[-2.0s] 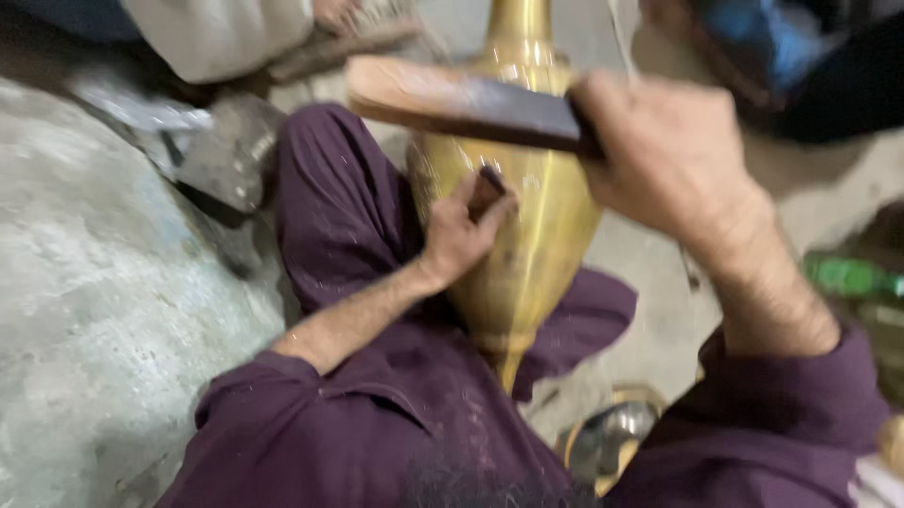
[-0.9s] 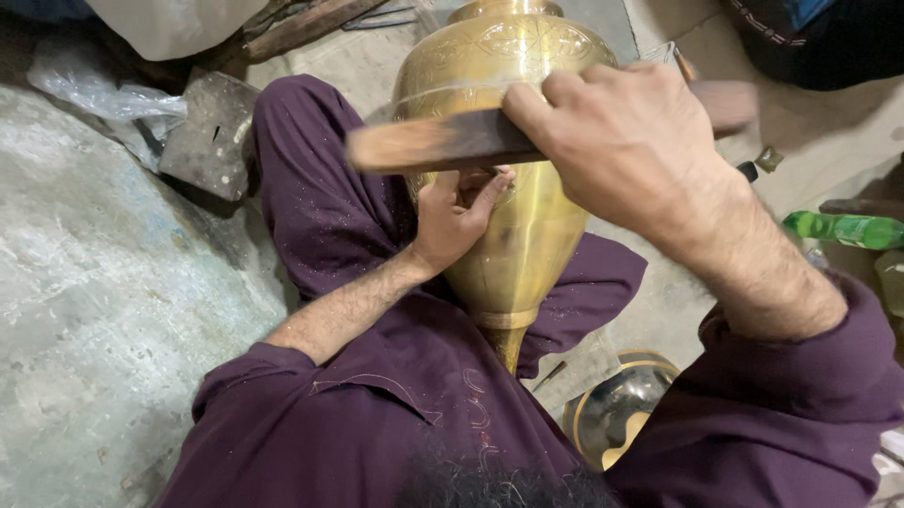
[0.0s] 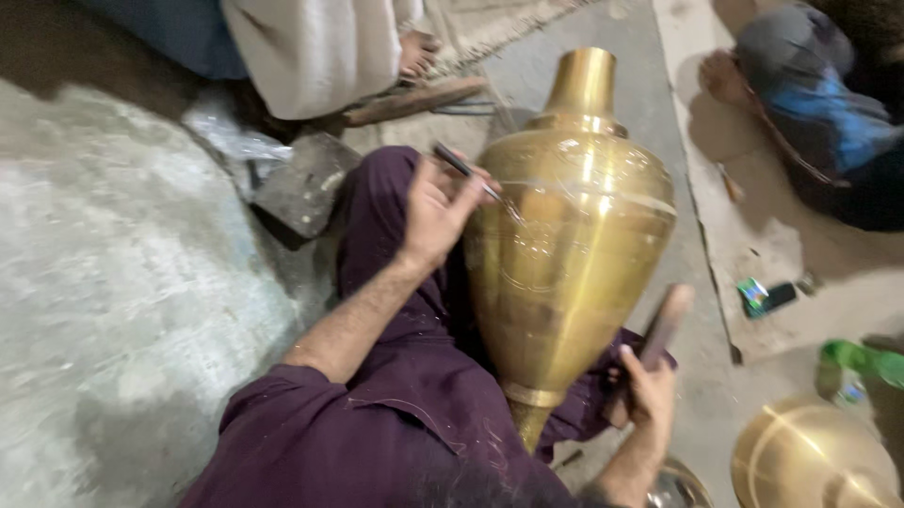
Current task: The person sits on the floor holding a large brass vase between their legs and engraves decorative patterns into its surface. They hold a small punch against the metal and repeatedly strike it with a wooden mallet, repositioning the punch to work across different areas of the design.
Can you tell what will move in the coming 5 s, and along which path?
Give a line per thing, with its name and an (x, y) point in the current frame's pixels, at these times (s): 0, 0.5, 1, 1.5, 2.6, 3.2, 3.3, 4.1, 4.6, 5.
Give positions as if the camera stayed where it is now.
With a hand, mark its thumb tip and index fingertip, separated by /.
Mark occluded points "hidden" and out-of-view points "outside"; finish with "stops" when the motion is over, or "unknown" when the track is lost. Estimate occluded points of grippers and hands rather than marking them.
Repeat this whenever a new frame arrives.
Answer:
small dark metal punch: (465, 169) (435, 176) (415, 185) (419, 168) (442, 209) (94, 223) (159, 194) (534, 220) (617, 273) (624, 281)
flat wooden mallet stick: (650, 353) (638, 348) (628, 337) hidden hidden hidden hidden (666, 381) (646, 358) (699, 358)
left hand: (478, 175)/(466, 156) (450, 180)/(454, 171) (426, 171)/(431, 162) (432, 160)/(436, 146) (436, 181)/(450, 184) (83, 238)/(46, 171) (172, 208)/(163, 172) (541, 238)/(555, 215) (595, 288)/(637, 265) (599, 290)/(643, 274)
right hand: (618, 335)/(625, 337) (609, 325)/(618, 329) (589, 325)/(630, 316) (573, 302)/(588, 286) (572, 311)/(591, 288) (567, 306)/(590, 280) (568, 308)/(591, 281) (634, 369)/(641, 369) (619, 378)/(657, 355) (687, 380)/(731, 345)

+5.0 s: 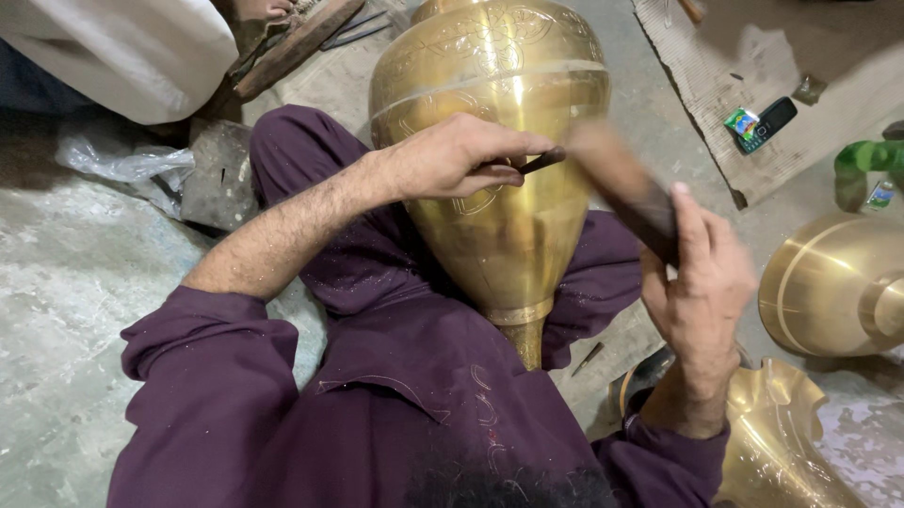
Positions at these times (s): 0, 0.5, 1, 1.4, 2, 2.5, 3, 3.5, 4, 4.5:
small dark metal punch: (540, 162) (555, 188) (538, 104) (408, 110) (408, 112) (400, 108) (354, 94) (359, 95) (371, 95) (436, 144)
flat wooden mallet stick: (653, 219) (645, 253) (635, 236) (653, 186) (648, 183) (625, 238) (617, 236) (616, 237) (618, 240) (658, 228)
left hand: (520, 182)/(555, 146) (525, 198)/(576, 190) (529, 142)/(563, 93) (420, 126)/(416, 89) (422, 125)/(415, 87) (416, 121)/(406, 87) (375, 111)/(364, 80) (378, 109)/(367, 79) (385, 112)/(372, 80) (451, 165)/(444, 132)
right hand: (650, 246)/(679, 191) (624, 255)/(679, 233) (594, 253)/(644, 221) (618, 218)/(654, 180) (614, 214)/(651, 172) (596, 224)/(606, 218) (588, 215)/(599, 211) (587, 218)/(602, 213) (590, 219)/(605, 212) (634, 225)/(640, 221)

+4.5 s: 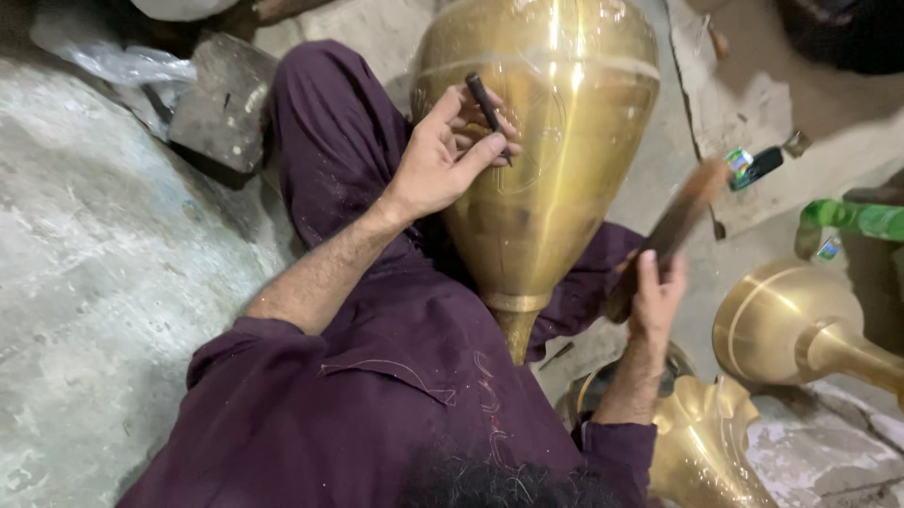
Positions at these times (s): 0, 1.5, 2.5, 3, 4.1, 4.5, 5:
small dark metal punch: (489, 116) (522, 140) (350, 73) (402, 60) outside (446, 55) (516, 83)
flat wooden mallet stick: (665, 243) (697, 97) (612, 260) (614, 252) (610, 245) (620, 256) (687, 249)
left hand: (499, 140)/(500, 105) (532, 154)/(517, 126) (372, 85)/(357, 67) (422, 84)/(411, 52) outside (453, 87)/(463, 40) (514, 108)/(530, 68)
right hand: (645, 236)/(649, 234) (667, 94)/(606, 56) (582, 246)/(614, 232) (588, 238)/(603, 225) (584, 227)/(604, 215) (599, 241)/(605, 238) (625, 273)/(648, 254)

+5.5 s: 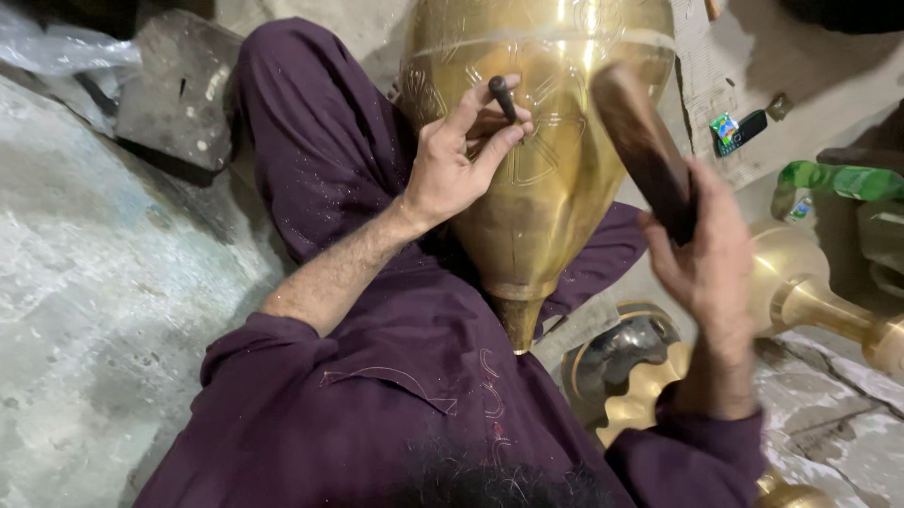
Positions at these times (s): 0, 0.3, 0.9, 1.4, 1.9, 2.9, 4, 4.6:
small dark metal punch: (506, 103) (509, 103) (518, 101) (542, 102) (552, 113) (548, 113) (494, 124) (492, 147)
flat wooden mallet stick: (670, 186) (715, 127) (642, 79) (662, 107) (683, 121) (688, 117) (604, 77) (579, 109)
left hand: (515, 133)/(511, 78) (522, 135)/(513, 77) (523, 132)/(518, 78) (530, 130)/(547, 75) (531, 141)/(559, 92) (530, 143)/(558, 90) (510, 150)/(499, 109) (506, 151)/(497, 133)
right hand: (649, 220)/(695, 164) (711, 157)/(743, 88) (650, 110)/(661, 24) (674, 136)/(697, 45) (680, 155)/(703, 69) (680, 155)/(706, 71) (660, 98)/(612, 43) (614, 114)/(525, 67)

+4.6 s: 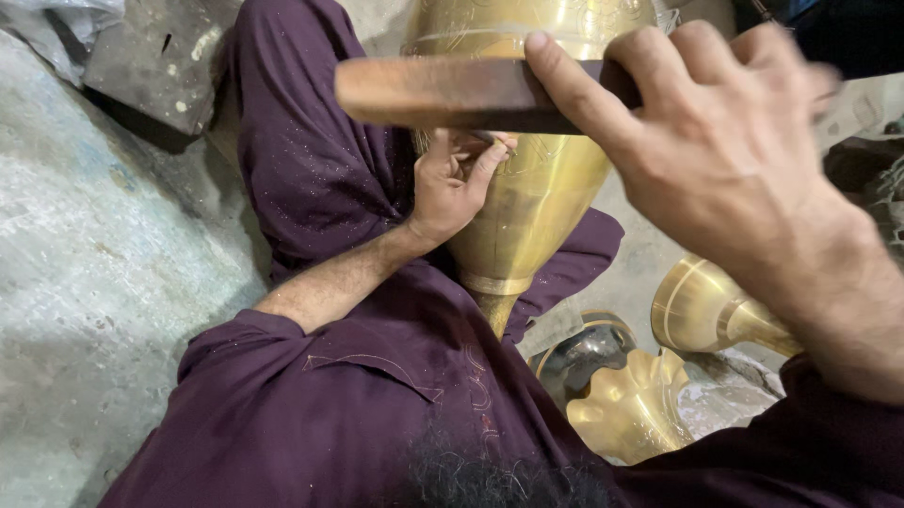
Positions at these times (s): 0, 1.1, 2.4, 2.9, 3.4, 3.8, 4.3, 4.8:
small dark metal punch: (487, 138) hidden (537, 126) (559, 140) (566, 157) (569, 176) (567, 195) (562, 215)
flat wooden mallet stick: (586, 96) (619, 110) (670, 131) (683, 153) (662, 193) (638, 222) (625, 257) (624, 300)
left hand: (501, 144)/(494, 125) (508, 147)/(499, 126) (534, 154)/(553, 100) (540, 162)/(579, 121) (543, 173)/(589, 143) (545, 181)/(603, 164) (534, 189)/(585, 194) (530, 208)/(567, 222)
right hand: (617, 104)/(542, 49) (609, 112)/(542, 54) (684, 156)/(696, 93) (667, 189)/(718, 139) (652, 216)/(700, 177) (629, 237)/(688, 217) (596, 262)/(649, 260) (580, 268)/(639, 274)

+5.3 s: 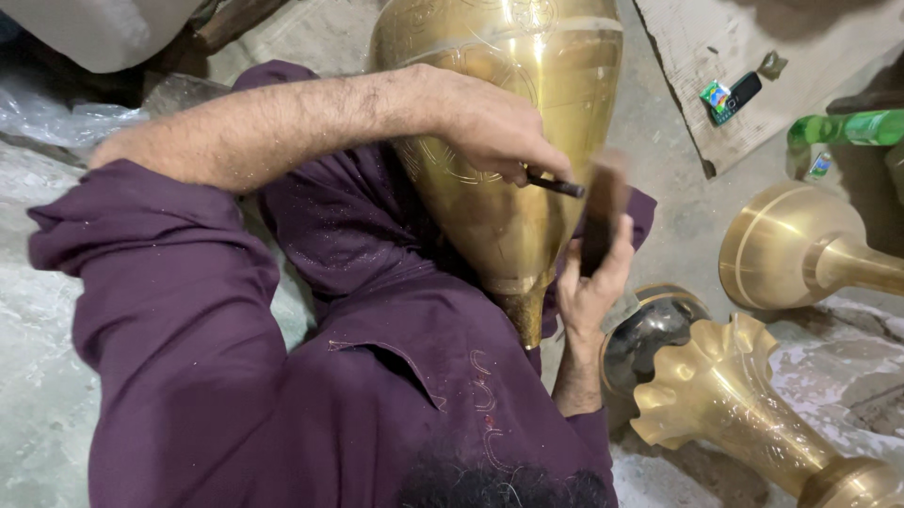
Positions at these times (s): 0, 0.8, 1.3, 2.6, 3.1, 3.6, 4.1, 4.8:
small dark metal punch: (554, 185) (541, 192) (506, 165) (408, 132) (496, 141) (440, 167) (435, 175) (444, 170)
flat wooden mallet stick: (600, 226) (629, 251) (664, 185) (578, 107) (604, 204) (615, 177) (568, 120) (556, 124)
left hand: (516, 194)/(559, 187) (507, 197)/(554, 193) (491, 185)/(516, 151) (426, 142)/(409, 118) (490, 165)/(505, 121) (458, 177)/(436, 155) (458, 173)/(434, 152) (462, 173)/(440, 148)
right hand: (576, 241)/(628, 221) (596, 257)/(655, 243) (626, 209)/(659, 168) (620, 125)/(589, 69) (590, 232)/(616, 183) (624, 188)/(610, 131) (511, 148)/(442, 97) (533, 145)/(459, 101)

